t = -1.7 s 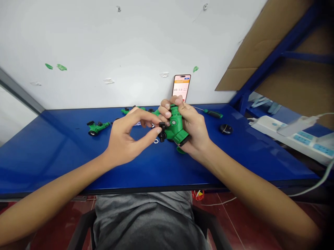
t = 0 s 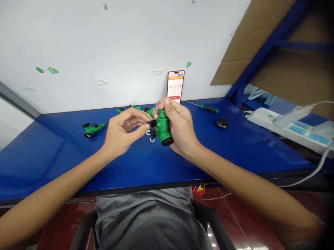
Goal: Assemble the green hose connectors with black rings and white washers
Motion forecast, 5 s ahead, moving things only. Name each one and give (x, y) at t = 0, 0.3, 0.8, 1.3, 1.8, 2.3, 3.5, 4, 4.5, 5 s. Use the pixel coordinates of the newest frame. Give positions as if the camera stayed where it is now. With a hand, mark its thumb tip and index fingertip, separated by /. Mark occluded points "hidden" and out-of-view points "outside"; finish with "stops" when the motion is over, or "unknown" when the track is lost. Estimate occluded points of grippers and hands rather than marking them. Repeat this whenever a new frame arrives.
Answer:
small black valve knob: (152, 124) (151, 123) (149, 123) (148, 126) (149, 125) (152, 126) (144, 127) (145, 127) (151, 129) (152, 128)
left hand: (155, 127)/(148, 123) (152, 126)/(146, 120) (151, 126)/(144, 121) (151, 129)/(141, 124) (153, 127)/(145, 123) (149, 129)/(151, 125) (144, 127)/(140, 127) (146, 128)/(143, 128) (148, 132)/(150, 130) (149, 130)/(150, 128)
right hand: (168, 90)/(160, 111) (171, 90)/(161, 112) (171, 88)/(164, 110) (175, 88)/(164, 110) (170, 90)/(162, 111) (160, 93)/(159, 111) (156, 95)/(165, 109) (152, 95)/(162, 111) (156, 96)/(157, 113) (159, 98)/(159, 115)

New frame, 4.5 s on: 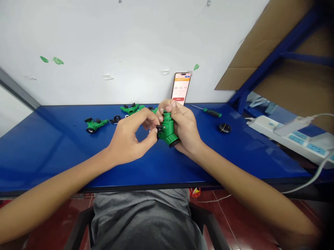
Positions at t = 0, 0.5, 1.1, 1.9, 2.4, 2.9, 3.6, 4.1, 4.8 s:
green Y-shaped hose connector: (168, 129) (170, 129) (171, 128) (176, 128) (180, 129) (181, 130) (179, 129) (180, 130) (174, 129)
left hand: (156, 131)/(159, 130) (157, 129)/(159, 128) (158, 127)/(160, 127) (162, 130)/(165, 129) (167, 128)/(161, 124) (165, 129)/(158, 126) (166, 129)/(155, 126) (162, 126)/(160, 124) (163, 130)/(165, 123)
right hand: (170, 95)/(167, 113) (173, 97)/(168, 115) (175, 98)/(167, 115) (190, 92)/(172, 112) (190, 94)/(176, 115) (189, 91)/(177, 115) (200, 90)/(178, 114) (197, 91)/(179, 116) (190, 87)/(176, 111)

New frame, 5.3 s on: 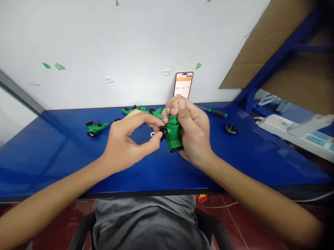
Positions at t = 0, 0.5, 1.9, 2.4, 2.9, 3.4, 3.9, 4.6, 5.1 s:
left hand: (159, 133)/(164, 128) (164, 132)/(166, 127) (162, 127)/(157, 128) (166, 127)/(158, 128) (168, 128)/(157, 131) (165, 129)/(156, 127) (162, 125)/(155, 124) (162, 128)/(161, 123) (164, 130)/(159, 131)
right hand: (182, 97)/(173, 119) (179, 98)/(171, 118) (176, 100)/(167, 116) (174, 101)/(167, 118) (174, 103)/(168, 119) (174, 100)/(167, 116) (183, 94)/(172, 113) (185, 96)/(174, 115) (185, 97)/(173, 117)

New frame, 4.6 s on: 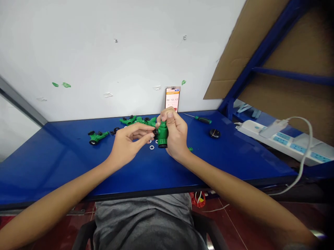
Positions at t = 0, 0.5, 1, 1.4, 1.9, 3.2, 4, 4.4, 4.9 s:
green Y-shaped hose connector: (163, 134) (162, 136) (159, 139) (158, 139) (157, 141) (158, 138) stops
left hand: (154, 135)/(154, 130) (155, 136)/(152, 137) (153, 136)/(150, 140) (156, 134)/(149, 141) (157, 133)/(150, 142) (153, 132)/(150, 134) (153, 134)/(151, 135) (153, 135)/(152, 135) (150, 137)/(155, 135)
right hand: (169, 110)/(162, 124) (168, 112)/(162, 126) (161, 115)/(158, 129) (162, 118)/(156, 131) (161, 122)/(156, 134) (164, 117)/(158, 130) (161, 111)/(159, 125) (161, 112)/(158, 125) (158, 111)/(157, 123)

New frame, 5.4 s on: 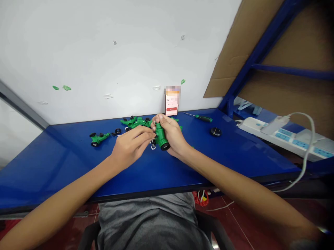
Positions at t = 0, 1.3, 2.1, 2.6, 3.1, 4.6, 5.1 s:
green Y-shaped hose connector: (161, 136) (160, 137) (159, 139) (159, 137) (160, 136) (137, 149) (136, 149)
left hand: (151, 137)/(156, 139) (157, 138)/(153, 136) (160, 141)/(152, 136) (155, 138)/(153, 134) (157, 142)/(155, 134) (138, 147)/(129, 146) (142, 138)/(143, 140)
right hand: (157, 113)/(158, 123) (162, 114)/(158, 128) (160, 120)/(155, 132) (159, 114)/(157, 128) (153, 117)/(154, 125) (143, 132)/(139, 129) (147, 138)/(137, 117)

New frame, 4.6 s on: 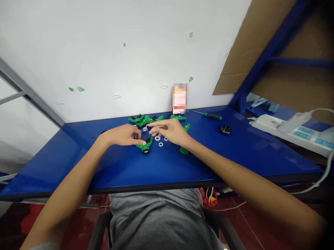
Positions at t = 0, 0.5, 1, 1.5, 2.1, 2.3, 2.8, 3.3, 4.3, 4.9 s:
left hand: (146, 143)/(138, 143) (151, 135)/(152, 137) (144, 128)/(147, 129) (148, 140)/(147, 140) (146, 139)/(145, 143) (145, 137)/(146, 141) (146, 137)/(145, 139) (147, 140)/(148, 143) (145, 140)/(149, 144) (142, 133)/(142, 131)
right hand: (151, 129)/(147, 126) (155, 136)/(146, 115) (155, 143)/(146, 130) (151, 148)/(149, 144) (149, 150)/(149, 145) stops

